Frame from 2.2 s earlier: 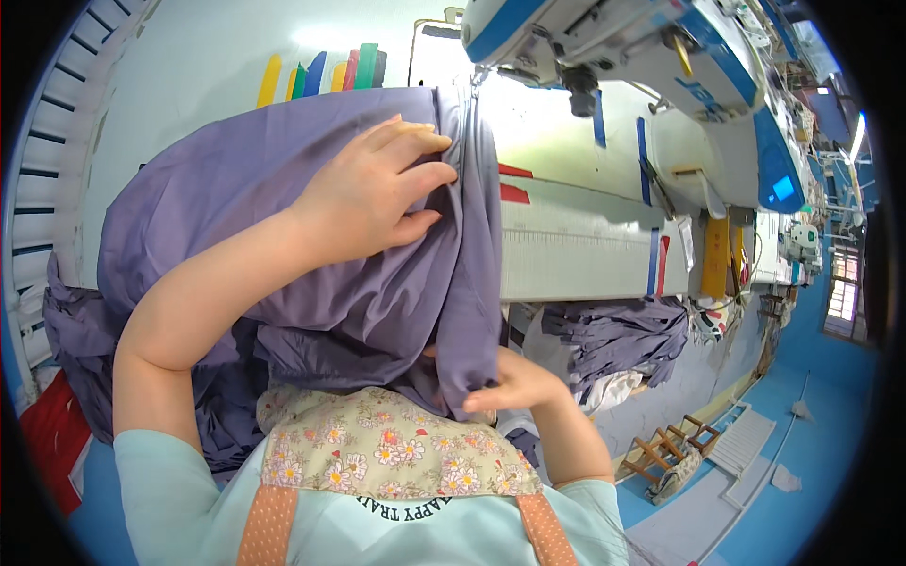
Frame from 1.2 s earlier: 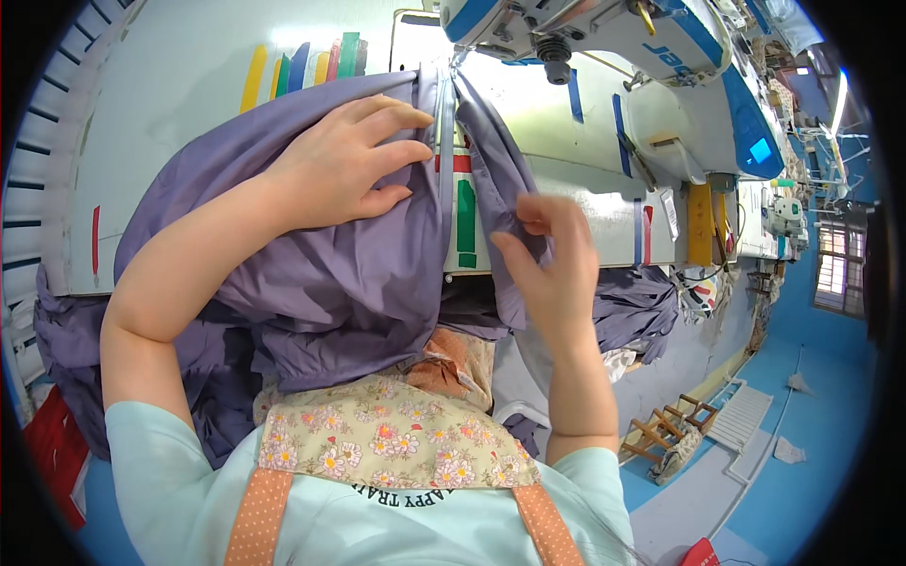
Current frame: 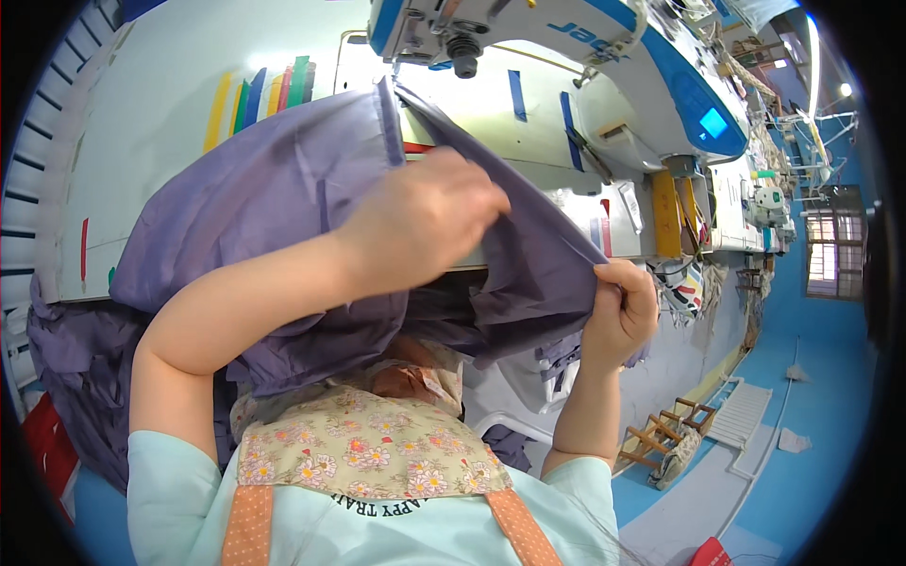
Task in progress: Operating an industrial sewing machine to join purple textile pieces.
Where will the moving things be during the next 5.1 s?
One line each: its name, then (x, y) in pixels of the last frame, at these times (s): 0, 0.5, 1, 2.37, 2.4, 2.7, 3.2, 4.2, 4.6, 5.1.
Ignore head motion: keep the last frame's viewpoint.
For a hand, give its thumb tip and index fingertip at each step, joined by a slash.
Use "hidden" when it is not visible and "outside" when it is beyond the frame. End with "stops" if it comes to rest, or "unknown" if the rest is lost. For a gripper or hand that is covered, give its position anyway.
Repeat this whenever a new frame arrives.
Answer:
purple fabric garment with zipper: (347, 219) (365, 265) (364, 267) (316, 221) (317, 221) (316, 224) (313, 221) (312, 209) (311, 204) (310, 200)
left hand: (480, 225)/(496, 211) (491, 183)/(513, 162) (508, 186)/(532, 168) (373, 233)/(397, 203) (369, 234)/(392, 208) (359, 239)/(384, 215) (356, 242)/(378, 227) (349, 222)/(393, 171) (349, 215)/(389, 168) (355, 208)/(392, 168)
right hand: (599, 276)/(599, 272) (607, 279)/(609, 262) (619, 277)/(616, 277) (456, 245)/(445, 208) (457, 246)/(445, 211) (426, 253)/(413, 232) (416, 261)/(399, 239) stops

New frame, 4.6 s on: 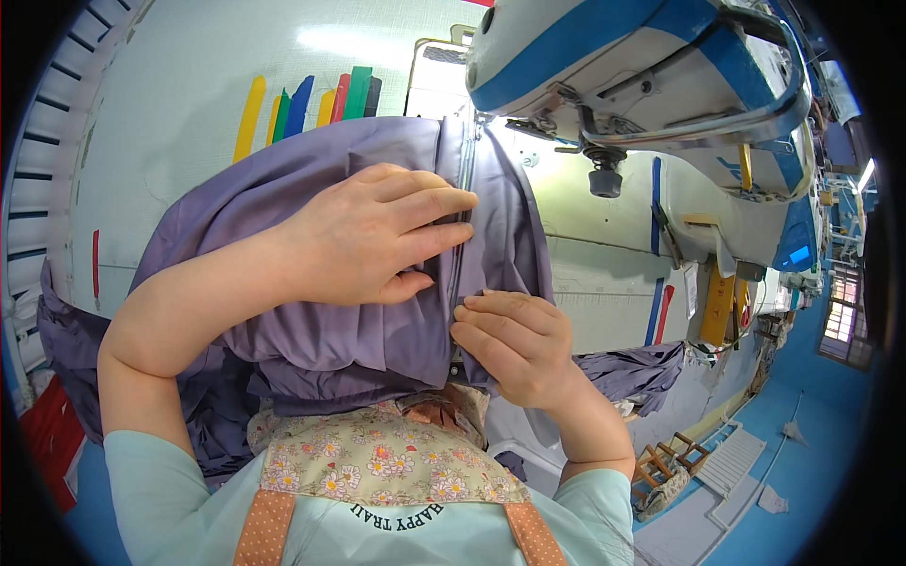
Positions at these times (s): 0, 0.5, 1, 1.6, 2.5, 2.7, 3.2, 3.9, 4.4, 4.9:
purple fabric garment with zipper: (365, 263) (364, 257) (366, 259) (367, 241) (370, 232) (372, 227) (371, 219) (370, 222) (377, 218) (374, 214)
left hand: (407, 275)/(463, 235) (414, 269)/(465, 235) (423, 227)/(472, 199) (421, 241)/(473, 219) (424, 249)/(460, 239) (427, 238)/(462, 232) (425, 221)/(459, 210) (423, 222)/(460, 211) (432, 214)/(464, 206) (433, 216)/(462, 208)
right hand: (472, 350)/(460, 323) (471, 343)/(464, 323) (488, 313)/(476, 286) (490, 298)/(481, 273) (484, 279)/(478, 256) (484, 271)/(480, 248) (505, 242)/(484, 218) (494, 248)/(481, 223) (513, 230)/(487, 207) (505, 232)/(481, 209)

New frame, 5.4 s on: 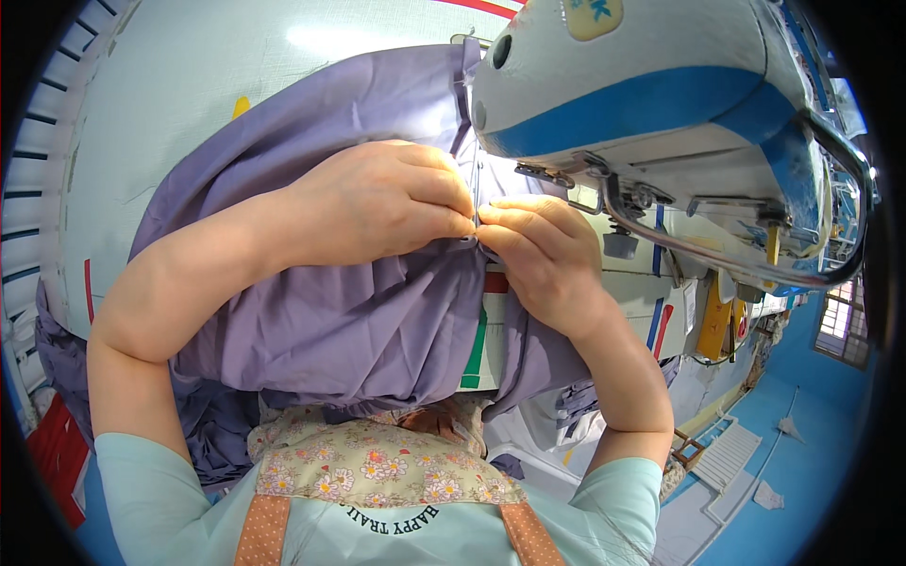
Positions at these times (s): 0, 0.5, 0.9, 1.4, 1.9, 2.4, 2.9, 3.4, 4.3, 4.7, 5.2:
purple fabric garment with zipper: (371, 238) (374, 239) (378, 231) (361, 246) (347, 293) (352, 301) (358, 263) (358, 266) (367, 259) stops
left hand: (434, 234)/(464, 231) (441, 204)/(473, 208) (441, 188)/(467, 188) (436, 181)/(463, 168) (255, 280)/(230, 208) (237, 172)/(241, 106) (326, 193)/(376, 150) (436, 213)/(449, 200) (452, 196)/(459, 182) (444, 184)/(454, 173) (446, 171)/(447, 159)
right hand: (505, 250)/(482, 235) (508, 233)/(481, 214) (520, 220)/(488, 196) (511, 231)/(493, 192) (438, 397)/(454, 381) (411, 413)/(409, 404) (468, 341)/(481, 319) (482, 266)/(474, 240) (476, 290)/(473, 251) (471, 290)/(470, 255) (465, 290)/(473, 265)

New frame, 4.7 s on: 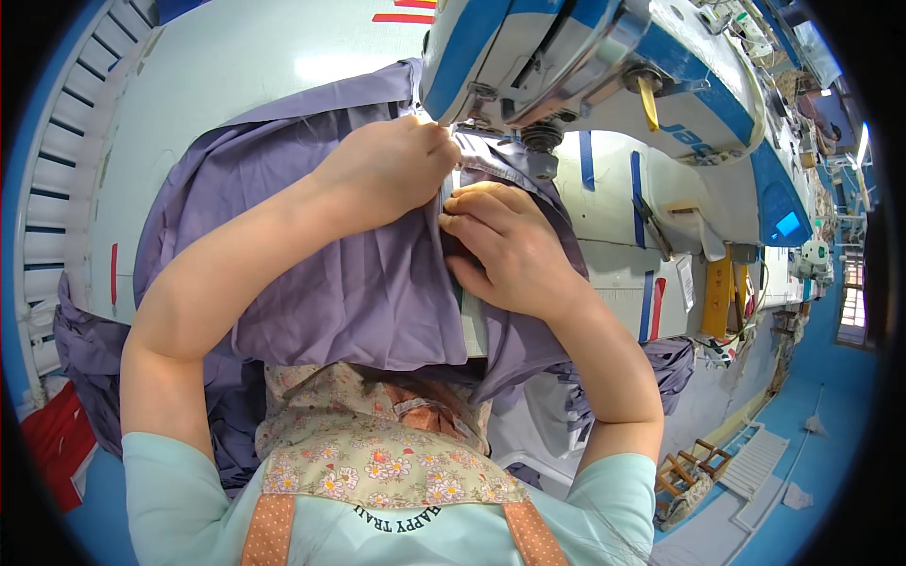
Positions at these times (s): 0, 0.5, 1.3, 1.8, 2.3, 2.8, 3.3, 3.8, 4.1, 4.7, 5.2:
purple fabric garment with zipper: (361, 241) (358, 238) (361, 226) (361, 231) (355, 244) (347, 232) (353, 240) (369, 239) (370, 259) (369, 284) (346, 280)
left hand: (427, 172)/(434, 162) (427, 160)/(425, 149) (427, 111)/(436, 100) (382, 241)/(394, 185) (251, 188)/(252, 139) (233, 207)/(235, 160) (429, 381)/(459, 345) (567, 387)/(581, 366) (551, 391)/(555, 388) (611, 370)/(619, 363) (520, 417)/(540, 417)
right hand: (455, 263)/(449, 228) (449, 263)/(453, 236) (455, 261)/(458, 240) (452, 341)/(441, 315) (400, 365)/(403, 357) (507, 324)/(525, 307) (622, 349)/(628, 330) (681, 380)/(678, 369) (685, 386)/(682, 383) (671, 410)/(663, 408) (507, 362)/(521, 338)

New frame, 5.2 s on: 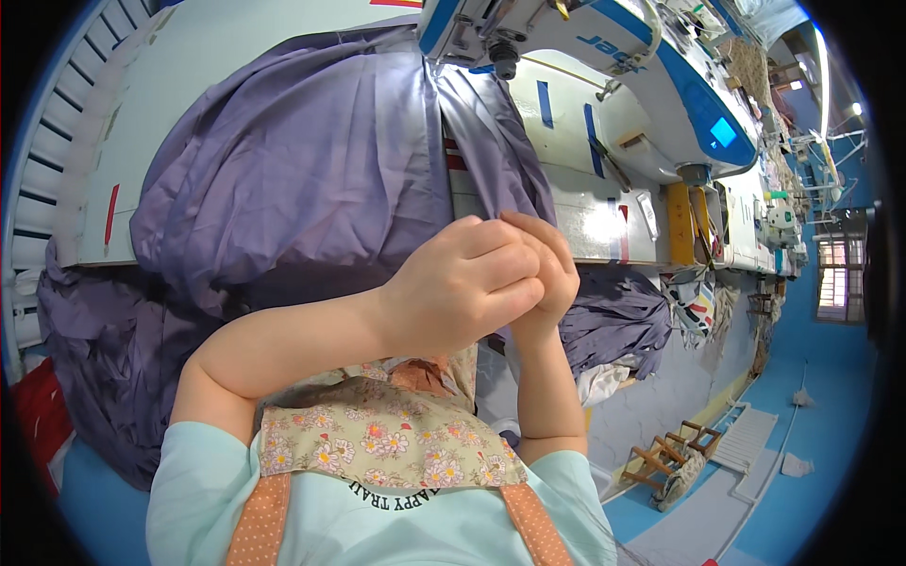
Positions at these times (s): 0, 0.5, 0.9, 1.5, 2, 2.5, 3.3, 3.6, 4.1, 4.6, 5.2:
purple fabric garment with zipper: (347, 177) (336, 178) (343, 169) (348, 169) (350, 170) (345, 173) (347, 172) (344, 178) (343, 177) (346, 167) (347, 153)
left hand: (510, 304)/(529, 297) (497, 336)/(500, 327) (433, 199)/(440, 188) (410, 241)/(426, 229) (402, 246)/(415, 234) (400, 228)/(415, 215) (389, 247)/(410, 233) (391, 262)/(412, 243) (394, 263)/(416, 248) (394, 220)/(417, 194) (389, 215)/(429, 175)
right hand: (491, 260)/(502, 229) (509, 238)/(504, 217) (513, 252)/(512, 230) (466, 273)/(459, 251) (458, 265)/(444, 245) (457, 259)/(445, 236) (457, 258)/(446, 237) (454, 262)/(446, 239) (448, 272)/(432, 246) (440, 268)/(430, 247) (439, 278)/(429, 251)

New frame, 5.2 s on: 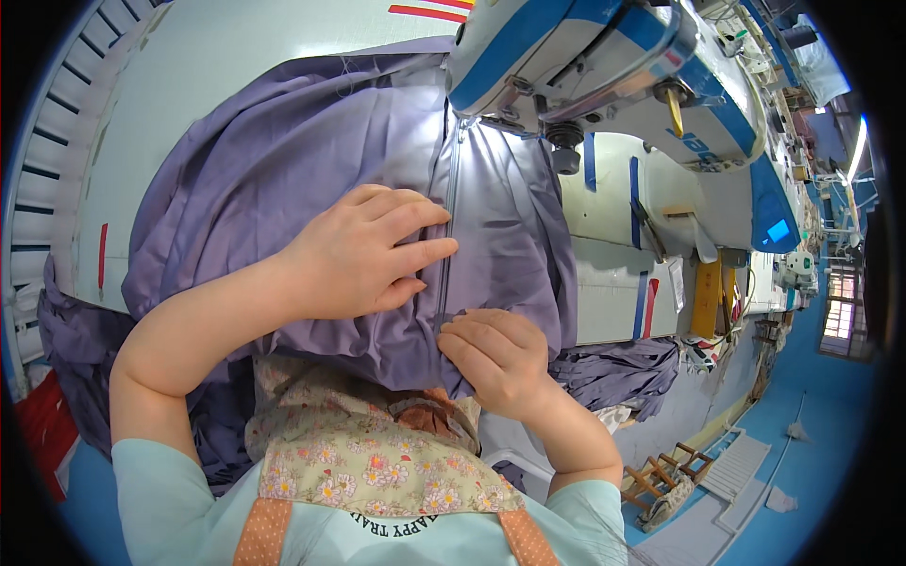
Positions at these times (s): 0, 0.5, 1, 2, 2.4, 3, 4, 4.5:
purple fabric garment with zipper: (357, 212) (362, 208) (361, 198) (363, 188) (355, 201) (342, 202) (342, 225) (343, 221)
left hand: (404, 283)/(451, 248) (406, 266)/(452, 234) (411, 252)/(455, 231) (402, 217)/(454, 202) (418, 185)/(453, 177) (307, 224)/(342, 194) (452, 375)/(488, 345) (543, 375)/(567, 341)
right hand: (455, 362)/(447, 337) (462, 347)/(453, 322) (473, 315)/(462, 286) (479, 254)/(463, 225) (485, 233)/(466, 204) (473, 252)/(457, 233) (560, 256)/(559, 240) (602, 281)/(603, 274)

